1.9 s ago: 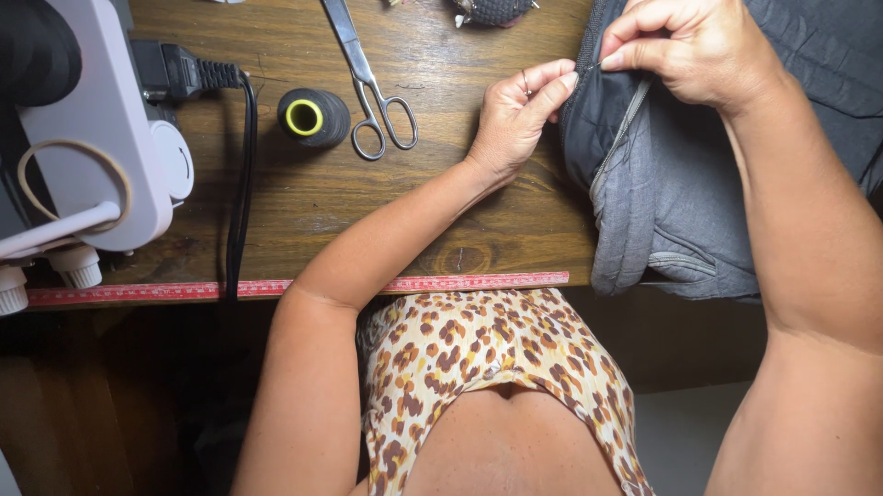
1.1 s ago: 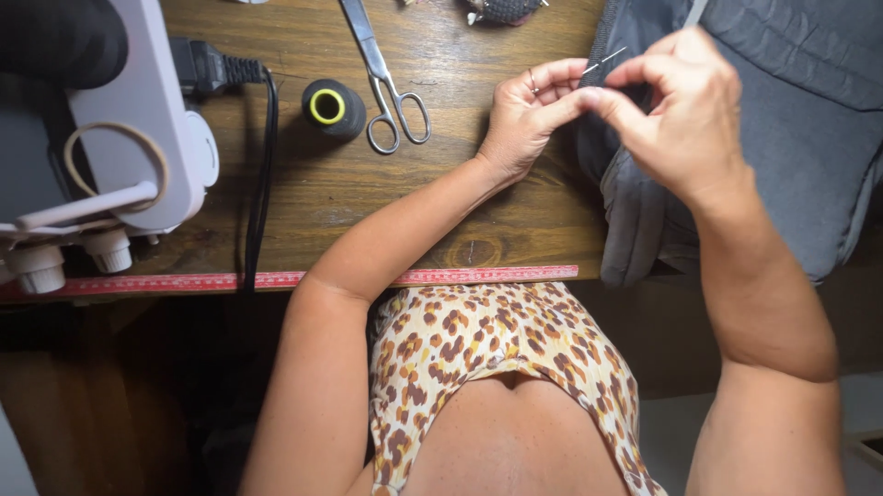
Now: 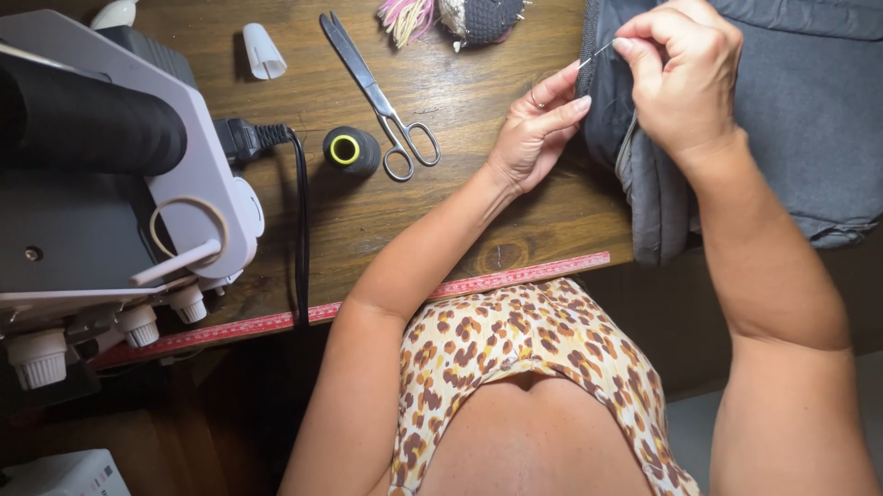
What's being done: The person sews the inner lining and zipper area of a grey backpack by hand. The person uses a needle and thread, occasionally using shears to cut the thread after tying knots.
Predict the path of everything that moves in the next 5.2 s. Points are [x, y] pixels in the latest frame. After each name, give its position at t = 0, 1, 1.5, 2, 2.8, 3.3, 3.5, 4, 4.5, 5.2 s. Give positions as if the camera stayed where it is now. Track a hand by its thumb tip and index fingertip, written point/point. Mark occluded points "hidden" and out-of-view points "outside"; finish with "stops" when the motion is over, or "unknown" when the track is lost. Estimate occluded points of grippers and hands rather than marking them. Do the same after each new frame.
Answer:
sewing needle with dark thread: [596, 54] hidden hidden hidden [636, 24] [641, 13] [624, 53] [609, 52] [605, 59] [606, 63]
grey backpack: [745, 110] [749, 122] [766, 126] [768, 121] [762, 111] [746, 115] [748, 114] [748, 116] [746, 119] [739, 121]
left hand: [586, 109]/[582, 66] [593, 118]/[586, 63] [605, 119]/[594, 67] [609, 119]/[599, 72] [606, 117]/[594, 70] [596, 118]/[584, 73] [598, 116]/[584, 72] [598, 118]/[586, 70] [601, 118]/[592, 68] [597, 120]/[593, 69]
right hand: [623, 36]/[623, 42] [517, 333]/[504, 317] unknown

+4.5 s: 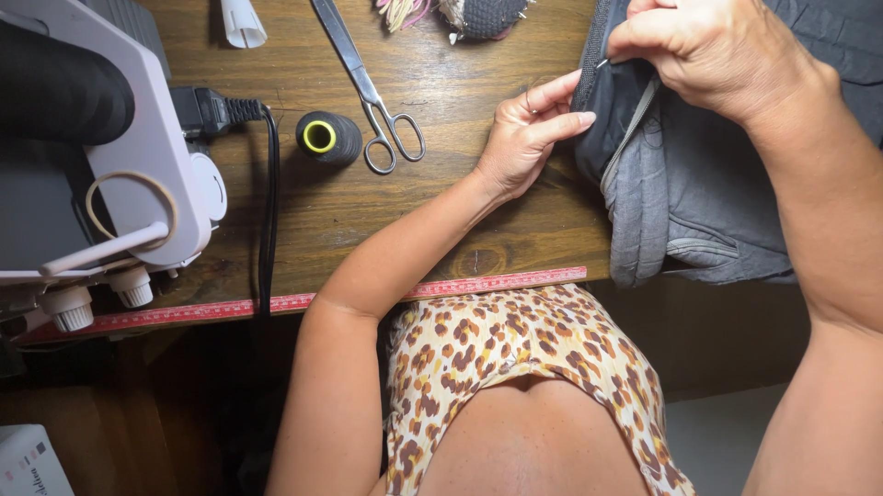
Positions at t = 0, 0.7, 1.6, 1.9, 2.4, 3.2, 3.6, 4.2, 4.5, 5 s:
sewing needle with dark thread: [603, 63] [603, 67] [597, 72] [587, 80] [594, 72] [818, 316] [774, 258] [682, 138] [627, 66] hidden
grey backpack: [728, 135] [723, 137] [714, 138] [718, 136] [729, 132] [733, 134] [745, 138] stops
left hand: [590, 123]/[586, 71] [588, 124]/[588, 72] [574, 91]/[576, 75] [575, 90]/[578, 72] [594, 124]/[592, 75] [597, 128]/[586, 70] [602, 128]/[591, 72] [607, 134]/[597, 82] stops
right hand: [643, 38]/[617, 52] [603, 56]/[613, 58] [603, 63]/[610, 63] [591, 76]/[601, 59] [607, 54]/[625, 42] [641, 267]/[629, 263] [745, 314]/[734, 309] [742, 150]/[733, 155] [670, 45]/[638, 60] unknown

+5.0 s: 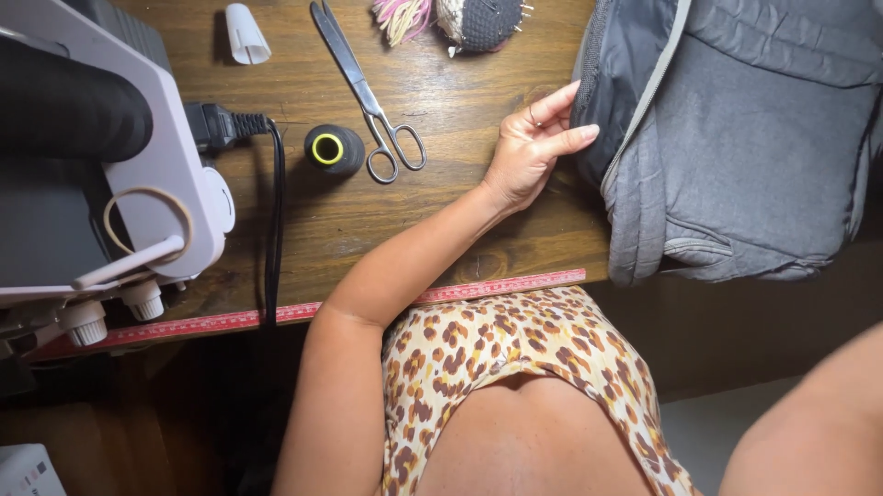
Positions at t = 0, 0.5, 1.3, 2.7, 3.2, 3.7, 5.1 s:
sewing needle with dark thread: hidden hidden [604, 68] [585, 76] [586, 76] [571, 88] hidden
grey backpack: [727, 135] [738, 135] [719, 143] [707, 143] [705, 143] [703, 144] [715, 136]
left hand: [593, 138]/[583, 84] [598, 131]/[589, 75] [581, 127]/[577, 81] [578, 123]/[576, 79] [566, 106]/[569, 79] [564, 104]/[567, 78] [594, 128]/[585, 85]

